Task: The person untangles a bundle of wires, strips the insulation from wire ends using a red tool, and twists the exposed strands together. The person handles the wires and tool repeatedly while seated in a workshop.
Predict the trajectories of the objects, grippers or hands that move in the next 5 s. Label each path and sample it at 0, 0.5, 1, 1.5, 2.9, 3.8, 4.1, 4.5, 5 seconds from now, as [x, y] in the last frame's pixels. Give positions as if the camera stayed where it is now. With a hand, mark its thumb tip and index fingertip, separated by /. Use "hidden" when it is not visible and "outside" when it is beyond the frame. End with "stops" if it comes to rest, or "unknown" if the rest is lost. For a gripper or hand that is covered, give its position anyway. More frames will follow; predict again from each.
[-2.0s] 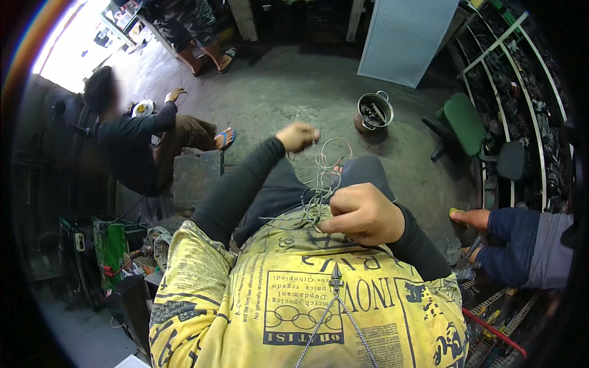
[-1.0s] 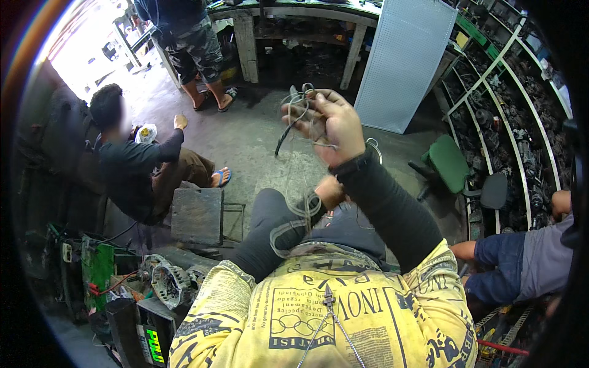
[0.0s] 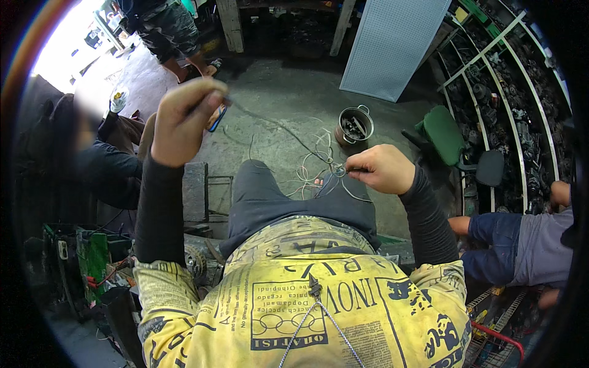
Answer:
tangled thin grey wire: [329, 167] [324, 210] [336, 96] [343, 123] [377, 119] [324, 76] [344, 155] [326, 184] [326, 176]
left hand: [223, 95]/[225, 92] [315, 4]/[319, 2] [328, 163]/[336, 170] [273, 148]/[246, 153] [245, 117]/[244, 130] [333, 165]/[335, 156] [229, 141]/[226, 156] [221, 138]/[219, 154] [269, 182]/[272, 181]
right hand: [354, 176]/[352, 170] [360, 212]/[349, 213] [355, 76]/[355, 74] [367, 120]/[367, 117] [378, 114]/[377, 110] [343, 53]/[342, 49] [353, 157]/[353, 154] [351, 195]/[348, 191] [347, 164]/[347, 163]

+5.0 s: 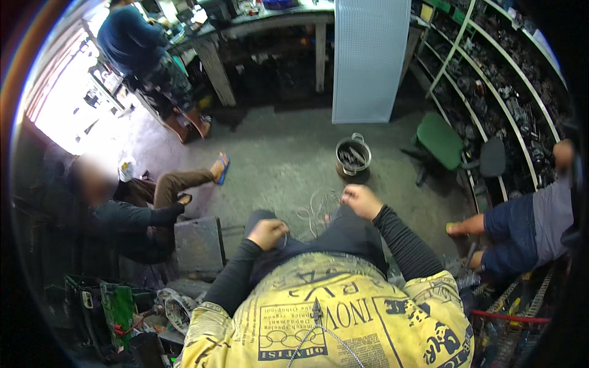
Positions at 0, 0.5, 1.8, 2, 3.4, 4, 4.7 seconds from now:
tangled thin grey wire: [327, 213] [339, 186] [371, 190] [353, 187] [342, 221] [284, 184] [419, 190]
left hand: [276, 228]/[278, 226] [183, 192]/[186, 200] [330, 223]/[330, 231] [281, 195]/[274, 205] [198, 202]/[197, 208] [242, 175]/[237, 171] [122, 82]/[124, 73]
right hand: [343, 198]/[344, 197] [363, 197]/[361, 195] [414, 166]/[412, 174] [410, 174]/[415, 180] [433, 204]/[432, 202] [304, 194]/[297, 192] [466, 162]/[463, 164]

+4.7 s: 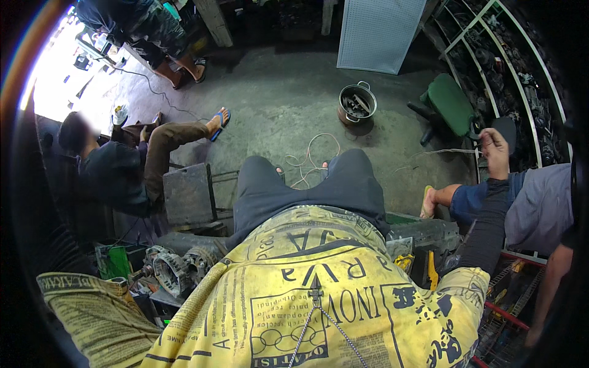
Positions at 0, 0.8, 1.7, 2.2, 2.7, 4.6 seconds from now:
tangled thin grey wire: [442, 152] [339, 90] [423, 145] [388, 142] [315, 151] [327, 113]
left hand: [96, 33]/[99, 24] [219, 21]/[224, 25] [251, 125]/[244, 125] [247, 91]/[231, 99] [311, 149]/[307, 141] [291, 95]/[291, 97]
right hand: [485, 133]/[481, 135] [460, 136]/[461, 130] [473, 169]/[472, 167] [479, 165]/[480, 165] [325, 164]/[330, 159] [368, 135]/[370, 134]

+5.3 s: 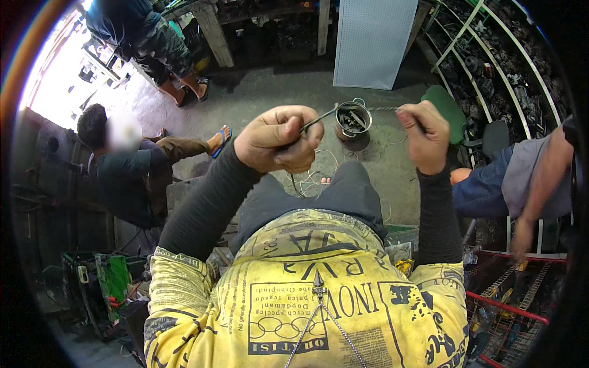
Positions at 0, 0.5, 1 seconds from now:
tangled thin grey wire: [354, 108] [352, 80] [353, 193]
left hand: [290, 129]/[310, 154] [188, 78]/[186, 79] [243, 44]/[235, 49]
right hand: [403, 111]/[405, 107] [560, 157]/[560, 151] [428, 180]/[425, 167]

